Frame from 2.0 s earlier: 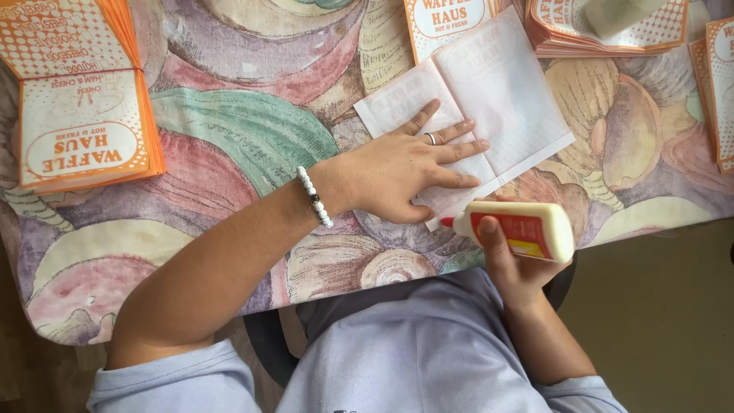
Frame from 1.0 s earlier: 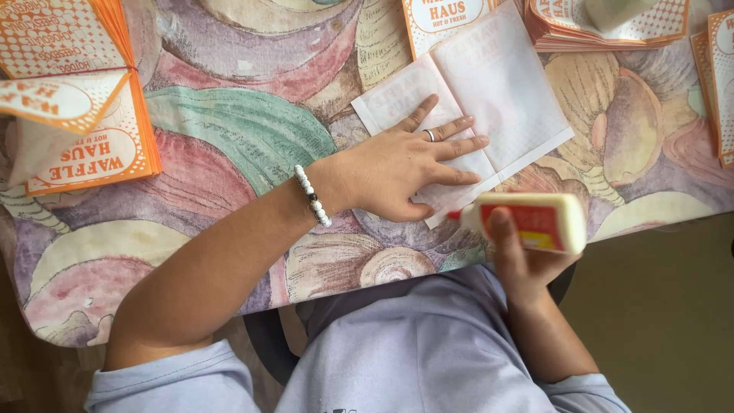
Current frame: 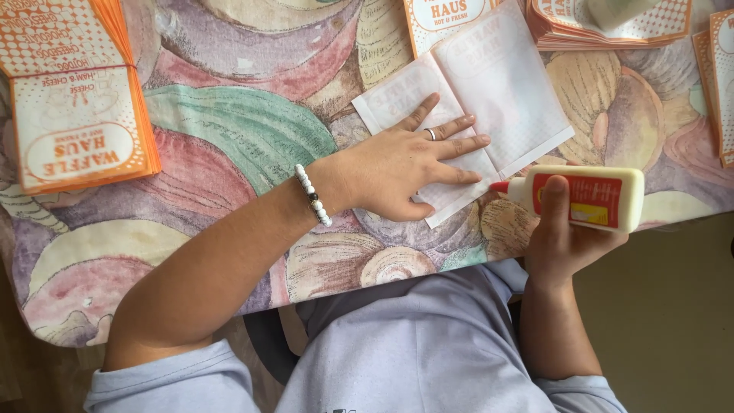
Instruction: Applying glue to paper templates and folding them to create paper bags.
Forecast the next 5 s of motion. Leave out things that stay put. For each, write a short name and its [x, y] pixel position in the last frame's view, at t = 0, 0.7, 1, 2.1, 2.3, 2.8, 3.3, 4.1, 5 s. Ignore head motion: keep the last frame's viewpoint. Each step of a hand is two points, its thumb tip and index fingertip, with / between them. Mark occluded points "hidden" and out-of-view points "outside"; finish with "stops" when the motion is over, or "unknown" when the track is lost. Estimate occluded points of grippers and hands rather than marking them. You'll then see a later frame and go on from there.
white glue bottle with red nozzle: [577, 197] [602, 182] [696, 177] [515, 238] [543, 230] [551, 225] [582, 210] [571, 214] [639, 185]
Waffle Haus paper bag template: [463, 112] [465, 114] [433, 131] [448, 123] stops
left hand: [427, 210]/[482, 179] [429, 210]/[482, 180] [439, 184]/[469, 162] [439, 217]/[466, 177] [437, 223]/[468, 178] stops
right hand: [562, 174]/[571, 174] [584, 160]/[594, 160] [712, 169]/[685, 164] [470, 229]/[486, 216] [510, 213]/[527, 204] [524, 206]/[546, 200] [563, 190]/[581, 190] [542, 197]/[562, 192] [612, 169]/[647, 175]

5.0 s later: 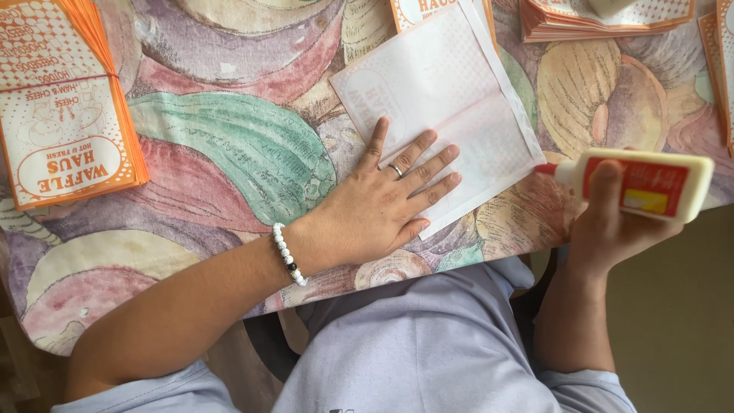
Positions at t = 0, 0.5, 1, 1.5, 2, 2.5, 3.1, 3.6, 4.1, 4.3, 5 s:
white glue bottle with red nozzle: [637, 184] [675, 159] stops
Waffle Haus paper bag template: [437, 119] [437, 122] [449, 141] [459, 145] [461, 151] [504, 213] [466, 229] [479, 162] [489, 167] [490, 174] [460, 168]
left hand: [429, 226]/[462, 178] [427, 226]/[459, 178] [418, 207]/[455, 200] [420, 217]/[447, 217] [419, 213]/[446, 216] [434, 377]/[389, 317] [445, 184]/[451, 192] [419, 164]/[432, 144] [447, 159]/[456, 140] [450, 167]/[458, 150] [439, 173]/[450, 153]
right hand: [612, 164]/[648, 170] [666, 149]/[683, 145] unknown

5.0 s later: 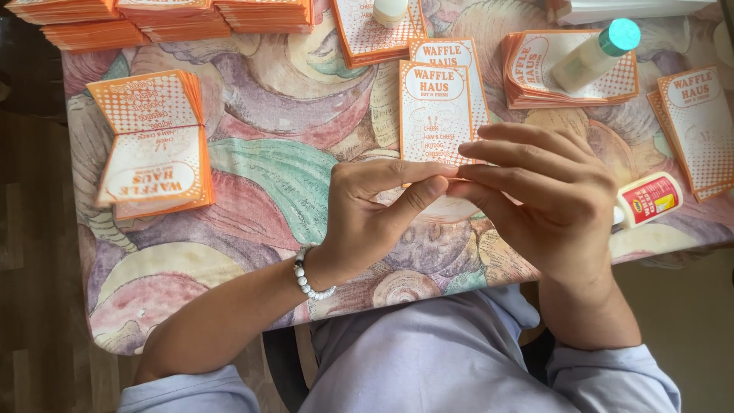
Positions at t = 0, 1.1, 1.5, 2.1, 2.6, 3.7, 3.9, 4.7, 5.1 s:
Waffle Haus paper bag template: [459, 180] [466, 227] [471, 221] [467, 227] [467, 196] [482, 194] [482, 198] [453, 180] [485, 194]
left hand: [444, 182]/[451, 170] [461, 205]/[451, 198] [453, 202]/[456, 188] [451, 200]/[456, 188] [431, 171]/[437, 160] [418, 158]/[421, 155] [418, 157]/[421, 156] [439, 187]/[441, 176] [430, 172]/[429, 171]
right hand: [449, 189]/[462, 177] [485, 197]/[513, 131] [505, 181]/[535, 130] [502, 174]/[529, 135] [511, 228]/[536, 99] [558, 175]/[608, 132] [560, 176]/[605, 135] [435, 186]/[466, 191] [556, 194]/[560, 195]

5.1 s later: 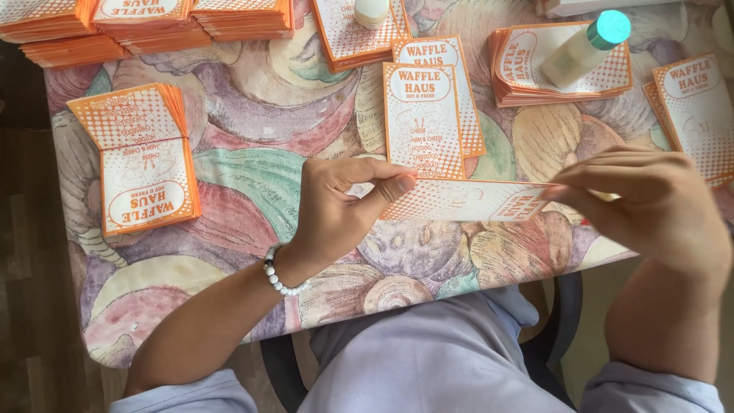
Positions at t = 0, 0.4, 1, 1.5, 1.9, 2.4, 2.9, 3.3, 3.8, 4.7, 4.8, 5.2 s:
white glue bottle with red nozzle: [645, 195] [645, 195] [645, 195] [645, 195] [645, 195] [645, 195] [645, 195] [645, 195] [645, 195] [611, 234] [564, 239] [473, 247]
Waffle Haus paper bag template: [470, 200] [464, 179] [450, 159] [622, 99] [698, 120] [709, 115] stops
Waffle Haus paper bag template: [423, 125] [423, 125] [423, 125] [423, 125] [423, 125] [443, 140] [447, 143] [421, 163] [448, 164] [443, 154] stops
left hand: [412, 179]/[412, 178] [388, 154]/[390, 152] [369, 139]/[371, 134] [483, 146]/[496, 132] [409, 172]/[409, 127] [438, 208]/[446, 163] [430, 196]/[426, 129] [392, 176]/[394, 181] [420, 225]/[447, 191] [416, 241]/[450, 195] stops
right hand: [545, 196]/[549, 197] [639, 148]/[607, 146] [576, 147]/[574, 149] [637, 135]/[694, 94] outside/[730, 92] [530, 172]/[572, 129] [460, 192]/[470, 153] [437, 250]/[483, 154] [643, 173]/[700, 169] [585, 227]/[614, 204] [531, 230]/[554, 213] [444, 239]/[455, 228]

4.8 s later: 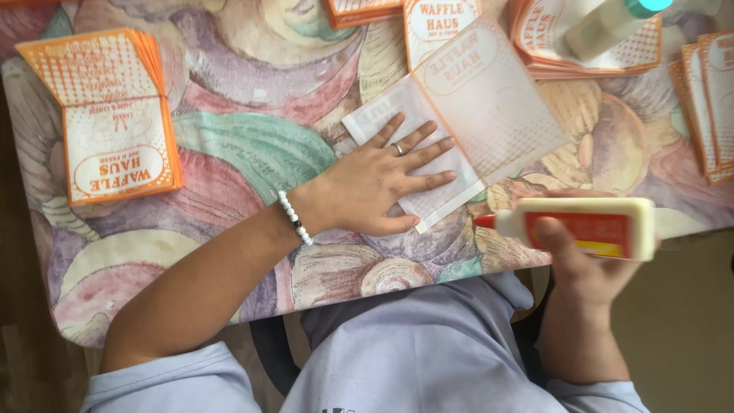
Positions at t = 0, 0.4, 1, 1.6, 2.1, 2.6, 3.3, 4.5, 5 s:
white glue bottle with red nozzle: [579, 226] [485, 234] [500, 230] [533, 214] [554, 200] [536, 211] [557, 196] [503, 234] [513, 225]
Waffle Haus paper bag template: [454, 128] [452, 128] [450, 129] [451, 128] [451, 129] [449, 130] [446, 128] [423, 131] [422, 131]
left hand: [418, 224]/[458, 175] [422, 224]/[457, 177] [422, 225]/[457, 178] [419, 224]/[456, 176] [418, 223]/[457, 176] [418, 224]/[456, 177] [419, 224]/[456, 175] [425, 209]/[450, 174] [409, 222]/[436, 180]
right hand: [543, 215]/[568, 198] [450, 222]/[462, 211] [467, 217]/[484, 205] [500, 194]/[513, 194] [520, 180]/[552, 182] [513, 191]/[532, 193] [533, 174]/[583, 149] [481, 224]/[498, 209] [479, 210]/[498, 204]

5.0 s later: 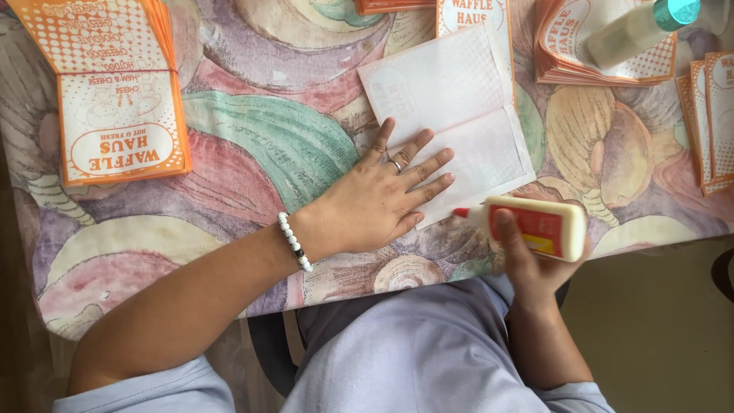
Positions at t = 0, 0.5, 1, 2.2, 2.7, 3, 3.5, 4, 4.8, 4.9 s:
white glue bottle with red nozzle: [530, 226] [526, 231] [548, 222] [600, 207] [582, 211] [620, 201] [665, 198] [641, 195] stops
Waffle Haus paper bag template: [447, 126] [448, 125] [447, 127] [450, 126] [450, 124] [450, 126] [456, 135] [465, 140] [476, 178] [482, 194]
left hand: [427, 218]/[456, 177] [427, 219]/[456, 177] [425, 219]/[456, 177] [425, 219]/[456, 178] [424, 219]/[455, 179] [426, 220]/[455, 179] [434, 213]/[456, 182] [416, 170]/[399, 69] [349, 108]/[402, 22] [338, 44]/[423, 38]
right hand: [501, 209]/[518, 204] [500, 214]/[519, 210] [524, 203]/[542, 204] [578, 188]/[608, 205] [567, 192]/[601, 197] [600, 180]/[628, 201] [663, 194]/[658, 182] [600, 192]/[679, 156] [512, 180]/[523, 163] [532, 199]/[535, 204]

